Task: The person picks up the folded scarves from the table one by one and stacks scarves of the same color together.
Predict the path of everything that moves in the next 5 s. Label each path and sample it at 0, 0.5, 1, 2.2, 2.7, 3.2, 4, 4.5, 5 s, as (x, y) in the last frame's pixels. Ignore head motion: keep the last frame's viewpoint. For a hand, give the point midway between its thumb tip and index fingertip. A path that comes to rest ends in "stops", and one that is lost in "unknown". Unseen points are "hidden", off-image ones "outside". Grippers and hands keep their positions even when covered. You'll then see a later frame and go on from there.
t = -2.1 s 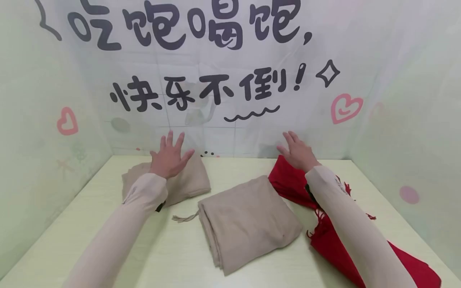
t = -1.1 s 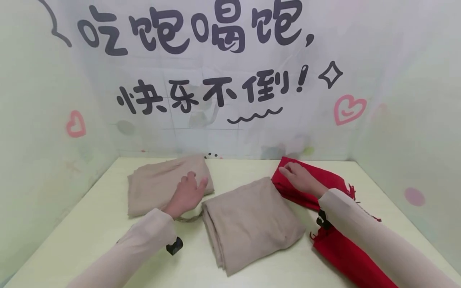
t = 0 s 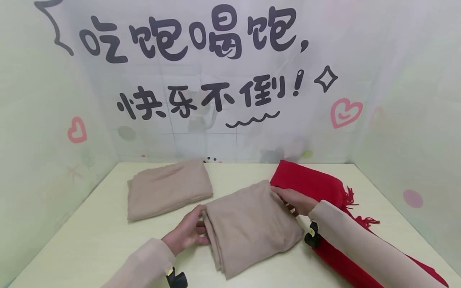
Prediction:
folded beige scarf: (251, 226) (248, 230) (233, 229) (196, 237) (186, 237) (183, 237) stops
left hand: (203, 210) (212, 210) (200, 203) (167, 208) (152, 208) (149, 209) (142, 207) (124, 195) (122, 187)
right hand: (268, 195) (259, 200) (246, 204) (223, 213) (215, 213) (213, 215) (216, 209) (215, 187) (205, 175)

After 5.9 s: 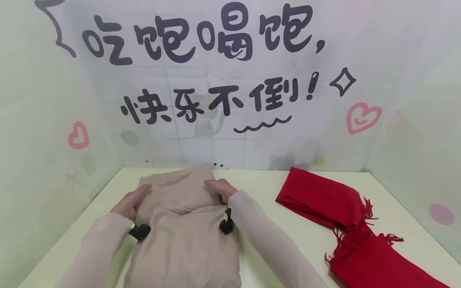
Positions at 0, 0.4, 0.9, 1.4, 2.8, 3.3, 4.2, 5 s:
folded beige scarf: (186, 250) (186, 250) (186, 250) (186, 250) (186, 250) (188, 273) (196, 251) (192, 261)
folded beige scarf: (177, 191) (179, 188) (178, 183) (177, 181) (186, 234) (192, 228) (197, 211) (192, 212)
left hand: (140, 190) (147, 187) (146, 174) (145, 164) (151, 218) (156, 212) (164, 202) (155, 196)
right hand: (204, 183) (203, 184) (206, 175) (207, 171) (224, 226) (227, 223) (230, 211) (228, 210)

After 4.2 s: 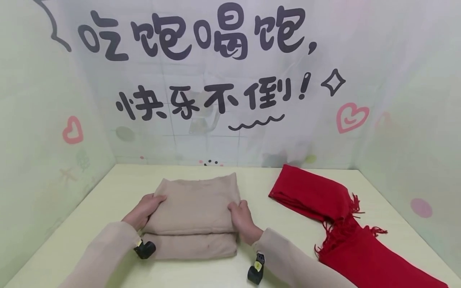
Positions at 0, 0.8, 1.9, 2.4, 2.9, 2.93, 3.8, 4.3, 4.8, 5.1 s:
folded beige scarf: (192, 245) (168, 260) stops
folded beige scarf: (193, 205) (189, 206) (187, 217) stops
left hand: (159, 197) (151, 192) (141, 205) (139, 195) (167, 183) (171, 183) (249, 179) (261, 181) (272, 186) (276, 190)
right hand: (225, 206) (223, 205) (223, 220) (238, 223) (264, 212) (265, 211) (325, 186) (344, 192) (329, 189) (320, 195)

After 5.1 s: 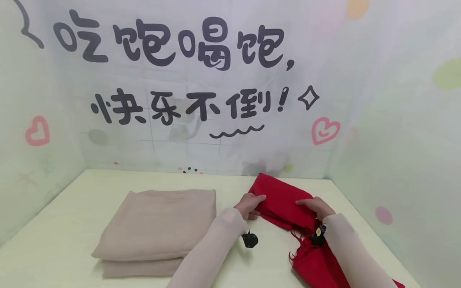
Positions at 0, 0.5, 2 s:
red fringed scarf: (284, 202) (282, 207) (276, 222)
left hand: (255, 198) (242, 205) (236, 210)
right hand: (297, 202) (298, 202) (291, 214)

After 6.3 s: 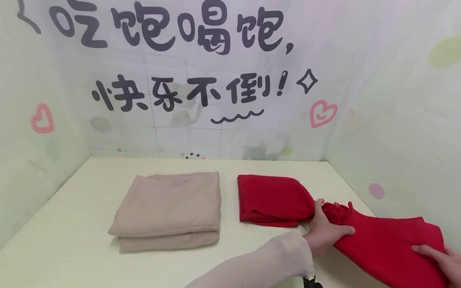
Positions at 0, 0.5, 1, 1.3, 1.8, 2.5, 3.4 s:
red fringed scarf: (385, 246) (371, 229) (321, 199) (301, 188) (294, 173) (280, 195) (278, 200)
left hand: (332, 215) (322, 204) (285, 187) (268, 175) (259, 164) (247, 189) (246, 195)

